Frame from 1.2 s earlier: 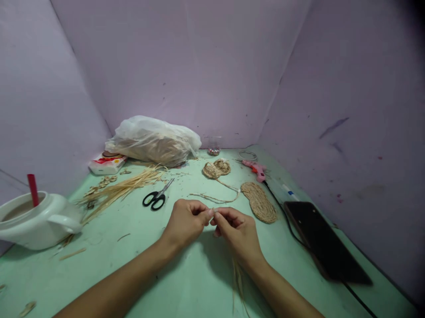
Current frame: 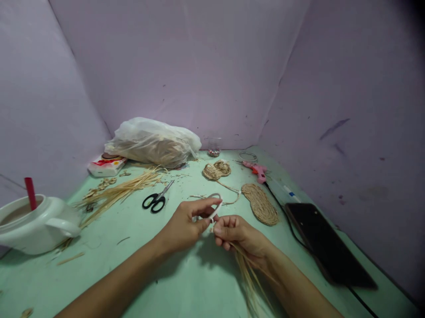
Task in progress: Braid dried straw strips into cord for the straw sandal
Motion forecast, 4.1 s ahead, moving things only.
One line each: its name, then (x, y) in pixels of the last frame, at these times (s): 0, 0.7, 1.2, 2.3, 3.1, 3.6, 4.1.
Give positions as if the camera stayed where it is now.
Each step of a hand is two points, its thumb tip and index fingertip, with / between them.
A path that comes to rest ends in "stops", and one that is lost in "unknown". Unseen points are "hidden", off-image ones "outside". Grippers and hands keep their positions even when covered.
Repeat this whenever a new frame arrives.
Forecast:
bundle of straw strips: (244, 265) hidden hidden (232, 265) (258, 273) (243, 248) hidden
thin white tape roll: (212, 207) (238, 239) (219, 215) (219, 229) (208, 243) (207, 231) (216, 233)
left hand: (210, 223)/(224, 210) (212, 224)/(222, 230) (225, 217)/(212, 205) (224, 218)/(221, 230) (220, 222)/(223, 219) (212, 218)/(213, 226) (219, 216)/(221, 219)
right hand: (212, 231)/(218, 235) (235, 210)/(233, 208) (229, 218)/(226, 215) (228, 210)/(228, 217) (229, 228)/(229, 230) (222, 215)/(220, 211) (222, 216)/(220, 214)

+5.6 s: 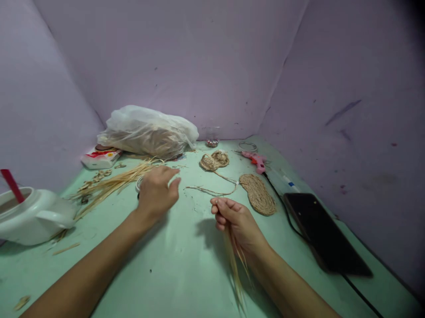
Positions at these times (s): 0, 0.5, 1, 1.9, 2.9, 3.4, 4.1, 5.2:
bundle of straw strips: (232, 252) (232, 258) (238, 257) (193, 212) (178, 238) (197, 233) (197, 243) (197, 243)
longer braided straw cord: (212, 193) (212, 193) (212, 193) (212, 193) (212, 193) (212, 193) (191, 180) (185, 174)
shorter braided straw cord: (225, 178) (225, 178) (225, 178) (225, 178) (225, 178) (219, 171) (198, 186) (200, 197)
left hand: (181, 181)/(183, 176) (206, 200)/(204, 208) (199, 189)/(200, 198) (180, 177)/(180, 183) (181, 185)/(178, 193) (194, 196)/(191, 208) (195, 201)/(195, 209) (187, 179)/(188, 181)
right hand: (217, 200)/(213, 202) (209, 209)/(199, 209) (209, 210)/(205, 215) (197, 225)/(199, 234) (220, 205)/(221, 218) (229, 176)/(227, 178) (207, 195)/(209, 197) (202, 191)/(196, 199)

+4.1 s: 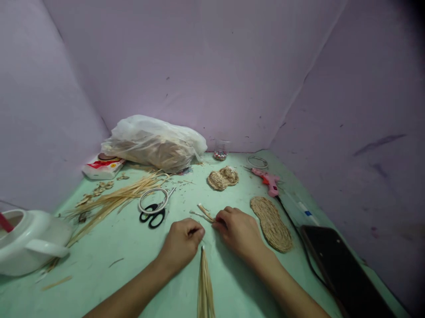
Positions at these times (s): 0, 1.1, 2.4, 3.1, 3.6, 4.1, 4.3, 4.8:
longer braided straw cord: (205, 217) (205, 226) (206, 199) (211, 200) (212, 197) (209, 193) (211, 188) (214, 178)
shorter braided straw cord: (207, 213) (214, 238) (231, 201) (229, 203) (229, 184) (226, 185) (238, 204) hidden
left hand: (204, 231)/(204, 241) (198, 208)/(198, 209) (197, 189)/(198, 188) (197, 193)/(199, 192) (196, 192)/(200, 193) (182, 187)/(189, 190) (194, 181)/(202, 184) (203, 175)/(205, 177)
right hand: (216, 223)/(218, 224) (215, 227)/(207, 234) (235, 198)/(234, 186) (234, 217)/(230, 214) (236, 187)/(235, 185) (225, 186)/(220, 185) (229, 185)/(223, 187) (222, 185)/(222, 186)

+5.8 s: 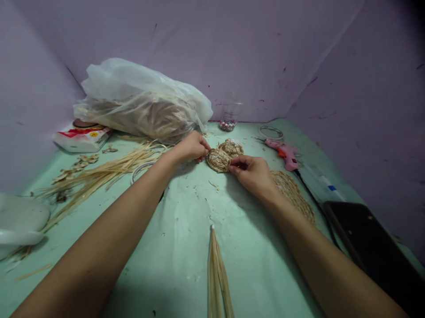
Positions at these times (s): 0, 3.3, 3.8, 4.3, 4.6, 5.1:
bundle of straw strips: (217, 274) (240, 202) (245, 203) (242, 238) (250, 270) (228, 257)
longer braided straw cord: (219, 159) (250, 183) stops
left hand: (207, 154)/(211, 154) (203, 215)/(205, 213) (204, 215)/(206, 213) (210, 213)/(216, 213) (231, 204)/(232, 195) (235, 218)/(227, 218)

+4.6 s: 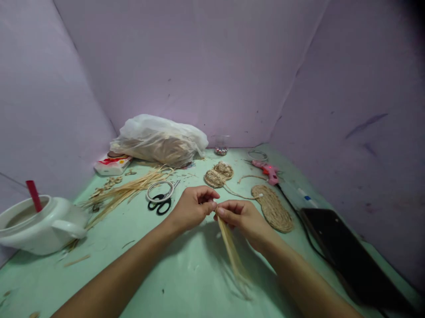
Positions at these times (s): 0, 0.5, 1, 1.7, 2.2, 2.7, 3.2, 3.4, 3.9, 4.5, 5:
bundle of straw strips: (230, 247) (218, 245) (219, 240) (216, 240) (221, 240) (219, 239) (221, 242) (218, 243) stops
left hand: (218, 204)/(219, 198) (223, 217)/(218, 217) (220, 211)/(215, 216) (220, 213)/(214, 216) (221, 210)/(216, 215) (221, 214)/(215, 218) (222, 210)/(216, 214) (224, 213)/(217, 214) stops
right hand: (214, 210)/(215, 217) (220, 208)/(222, 211) (221, 211)/(220, 208) (221, 209)/(223, 211) (222, 209)/(222, 208) (222, 209)/(223, 207) (220, 212)/(220, 207) (218, 214)/(218, 208) (221, 214)/(219, 207) (218, 220)/(218, 210) (220, 219)/(219, 208)

